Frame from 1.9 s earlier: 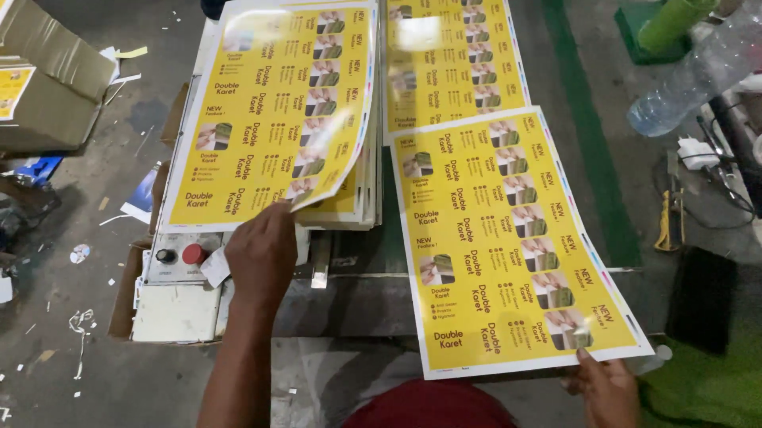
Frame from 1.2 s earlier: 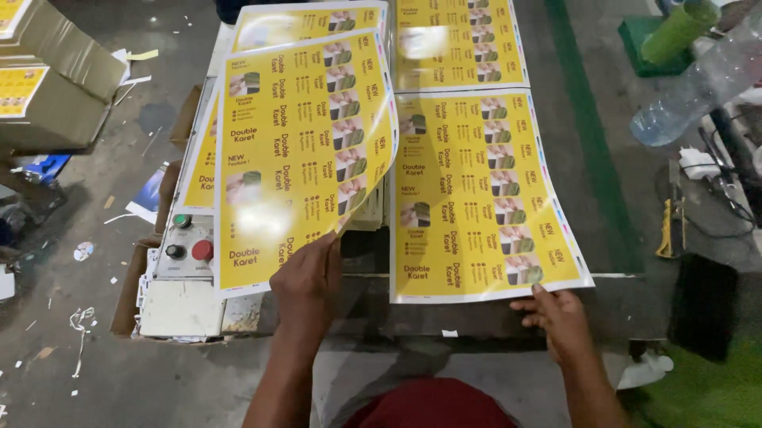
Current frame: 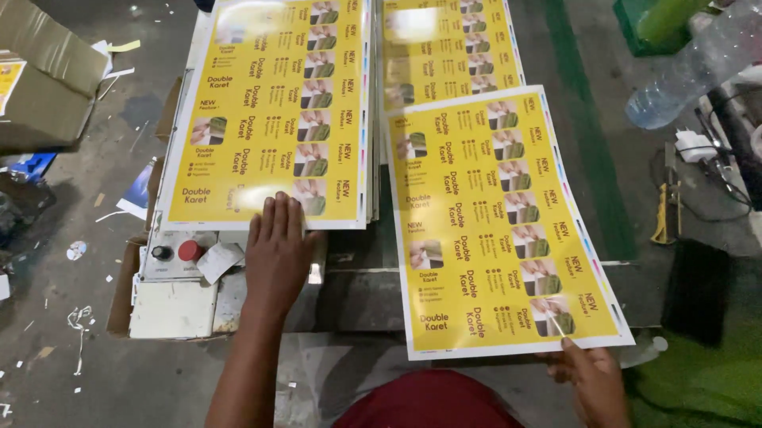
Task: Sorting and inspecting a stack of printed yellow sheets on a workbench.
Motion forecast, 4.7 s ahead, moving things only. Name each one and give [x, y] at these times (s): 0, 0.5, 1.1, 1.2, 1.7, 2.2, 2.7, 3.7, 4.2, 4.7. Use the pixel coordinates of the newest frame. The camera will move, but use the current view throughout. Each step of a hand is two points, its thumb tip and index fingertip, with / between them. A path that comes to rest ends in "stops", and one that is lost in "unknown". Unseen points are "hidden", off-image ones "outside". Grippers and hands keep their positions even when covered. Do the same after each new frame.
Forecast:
yellow printed sheet: [494, 224] [480, 227] [464, 169] [464, 169] [464, 169] [464, 169] [464, 169] [464, 169] [464, 169] hidden
yellow printed sheet: [276, 107] [288, 136] [307, 173] [327, 177] [446, 202] [503, 235] [483, 228] [438, 61] stops
yellow printed sheet: hidden [189, 111] [189, 111] [189, 111] [189, 111] [268, 108] [282, 142] [401, 209] [456, 233] [489, 248]
yellow printed sheet: hidden hidden hidden hidden hidden hidden [185, 120] [185, 120] [237, 121] [265, 153]
left hand: [316, 235]/[291, 203] [302, 240]/[299, 233] [345, 275]/[345, 256] [385, 293]/[387, 272] [377, 267]/[376, 243] [300, 231]/[295, 213] [314, 241]/[310, 237] [434, 307]/[426, 276] [313, 223]/[303, 197] [311, 242]/[303, 235]
right hand: [571, 343]/[562, 341] [556, 346]/[546, 343] [545, 305]/[544, 290] [525, 314]/[519, 296] [539, 316]/[531, 307] [584, 352]/[578, 340] [556, 349]/[548, 347] [530, 306]/[525, 296] unknown

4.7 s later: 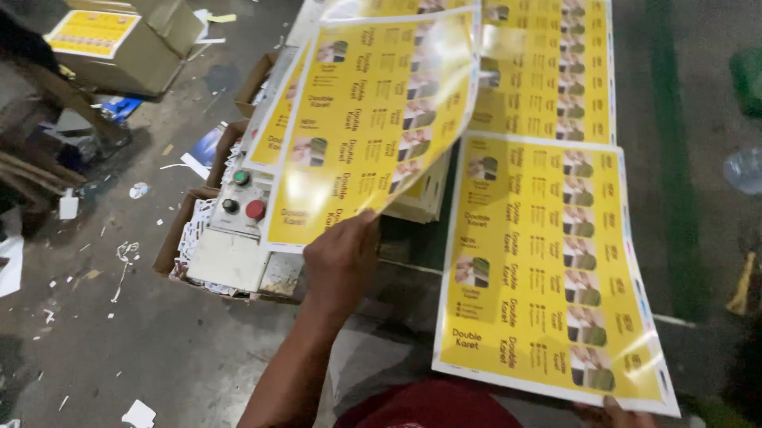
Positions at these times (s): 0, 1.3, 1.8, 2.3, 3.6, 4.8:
yellow printed sheet: [542, 264] [507, 51] [507, 51] [507, 51] [507, 51] hidden
yellow printed sheet: [375, 125] [404, 214] [497, 240] [528, 248] [581, 5] [581, 5]
yellow printed sheet: [276, 119] [276, 119] [325, 78] [358, 82] [507, 228] [530, 211]
yellow printed sheet: hidden hidden hidden [273, 99] [273, 99] [360, 130]
left hand: [372, 223]/[366, 215] [505, 339]/[502, 306] [392, 192]/[378, 158] [360, 206]/[359, 193] [404, 217]/[397, 190] [359, 224]/[358, 215]

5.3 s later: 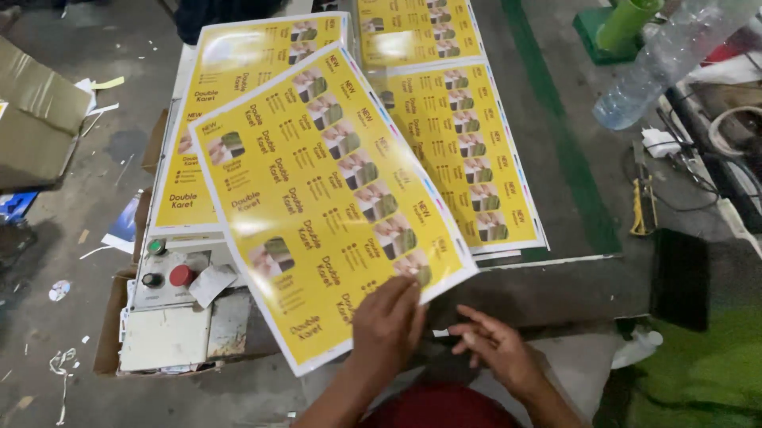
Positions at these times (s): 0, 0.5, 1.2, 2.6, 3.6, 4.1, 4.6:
yellow printed sheet: [327, 202] [365, 223] [488, 228] [398, 43] stops
yellow printed sheet: [250, 71] [250, 71] [262, 118] [405, 214] [464, 225] [451, 174] [451, 174]
yellow printed sheet: hidden hidden hidden [249, 124] [276, 148] [301, 179] [401, 230]
left hand: [420, 306]/[418, 290] [457, 354]/[459, 324] [292, 240]/[289, 216] [435, 317]/[423, 285] [308, 254]/[304, 240] [372, 291]/[370, 271] [437, 312]/[425, 276]
right hand: [471, 336]/[463, 307] [491, 303]/[478, 294] [585, 348]/[581, 336] [513, 316]/[509, 301] [552, 328]/[549, 329] [535, 307]/[530, 291] [529, 321]/[523, 311]

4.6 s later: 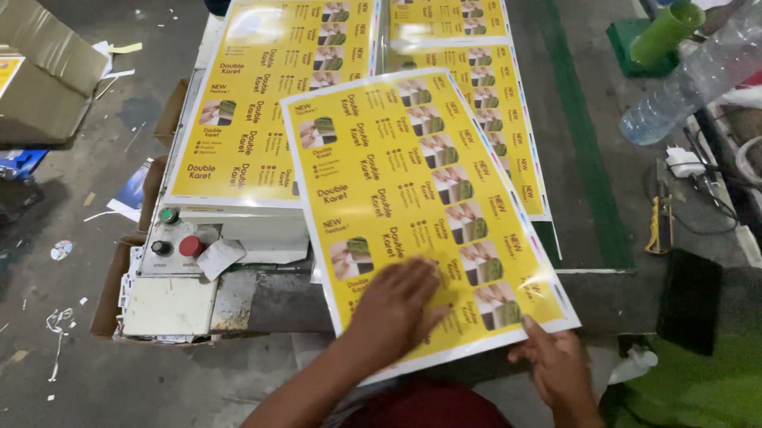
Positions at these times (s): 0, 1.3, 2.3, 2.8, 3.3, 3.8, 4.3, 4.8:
yellow printed sheet: [417, 220] [465, 205] [452, 65] [452, 65] [452, 65] [452, 65] [452, 65] hidden
yellow printed sheet: [264, 95] [299, 140] [479, 224] [487, 234] [469, 202] [459, 79] stops
yellow printed sheet: hidden [201, 113] [278, 107] [284, 123] [302, 137] [345, 175] [388, 200] [423, 211]
left hand: [442, 307]/[432, 271] [315, 244]/[313, 228] [337, 224]/[304, 186] [293, 214]/[294, 205] [316, 232]/[314, 224] [391, 289]/[395, 267] [438, 321]/[434, 286] [341, 234]/[325, 204]
right hand: [530, 325]/[523, 315] [541, 307]/[535, 311] [560, 343]/[551, 338] [569, 360]/[561, 350] [542, 333]/[534, 330] [525, 323]/[517, 306] [497, 315]/[483, 295] [531, 315]/[526, 299]

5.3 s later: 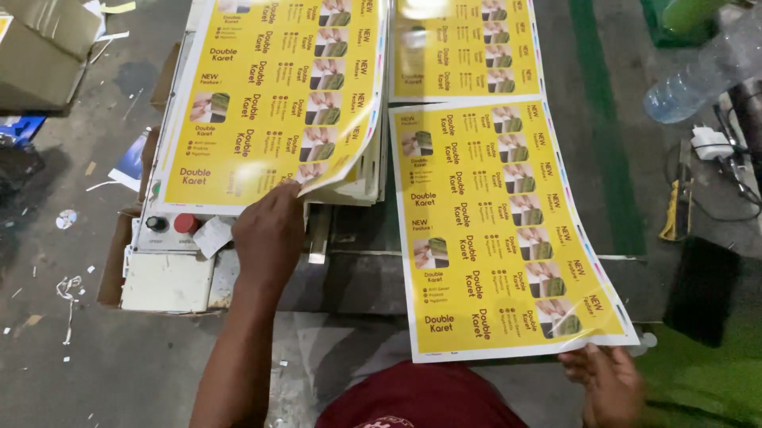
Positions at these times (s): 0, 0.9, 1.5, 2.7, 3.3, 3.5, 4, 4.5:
yellow printed sheet: [500, 232] [465, 6] [465, 6] [465, 6] [465, 6] hidden hidden hidden
yellow printed sheet: [280, 89] [292, 140] [461, 224] [517, 97] stops
yellow printed sheet: hidden [184, 94] [184, 94] [295, 122] [411, 189] [453, 209] [505, 244] [461, 219]
yellow printed sheet: hidden hidden hidden [267, 75] [267, 75] [267, 75] [296, 114] [246, 130]
left hand: [295, 202]/[295, 185] [346, 252]/[350, 232] [368, 238]/[357, 203] [331, 238]/[330, 224] [440, 302]/[433, 265] [354, 207]/[338, 175] [347, 199]/[348, 182] [306, 211]/[306, 203]
right hand: [594, 347]/[589, 337] [535, 276]/[532, 257] [544, 316]/[545, 298] [549, 293]/[542, 280] [511, 307]/[501, 301] [555, 324]/[547, 322] [510, 290]/[504, 276] [546, 319]/[544, 295]

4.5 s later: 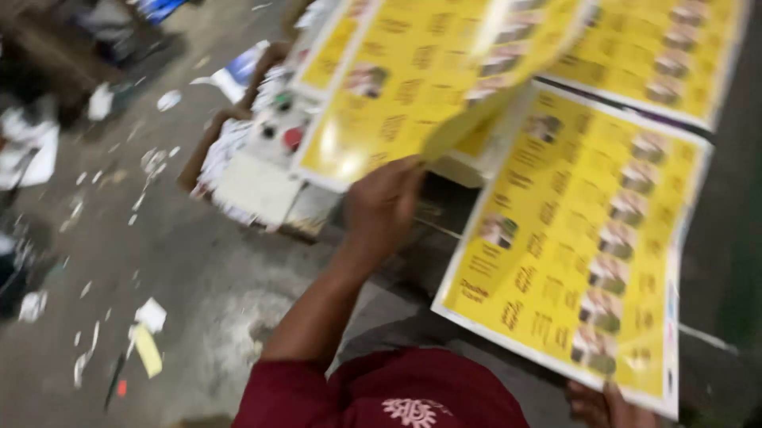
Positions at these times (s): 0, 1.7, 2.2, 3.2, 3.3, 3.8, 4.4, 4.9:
yellow printed sheet: [577, 238] [738, 59] [738, 59] [738, 59] [738, 59] hidden hidden hidden
yellow printed sheet: [441, 71] [598, 292] [599, 242] outside stops
yellow printed sheet: [331, 48] [443, 66] [475, 63] [713, 306] [644, 281] [739, 310] outside outside
yellow printed sheet: hidden hidden hidden [483, 10] [483, 10] [481, 30] [506, 27] [473, 29]
left hand: [422, 174]/[424, 166] [431, 187]/[436, 174] [429, 186]/[429, 176] [530, 325]/[536, 279] [495, 253]/[499, 228] [441, 179]/[436, 141] [429, 174]/[431, 149] [423, 168]/[428, 146]
right hand: [609, 370]/[615, 345] outside [630, 385]/[618, 385] [585, 347]/[580, 327] [606, 365]/[598, 351] [648, 412]/[647, 402] [605, 385]/[596, 373] [645, 296]/[628, 294]

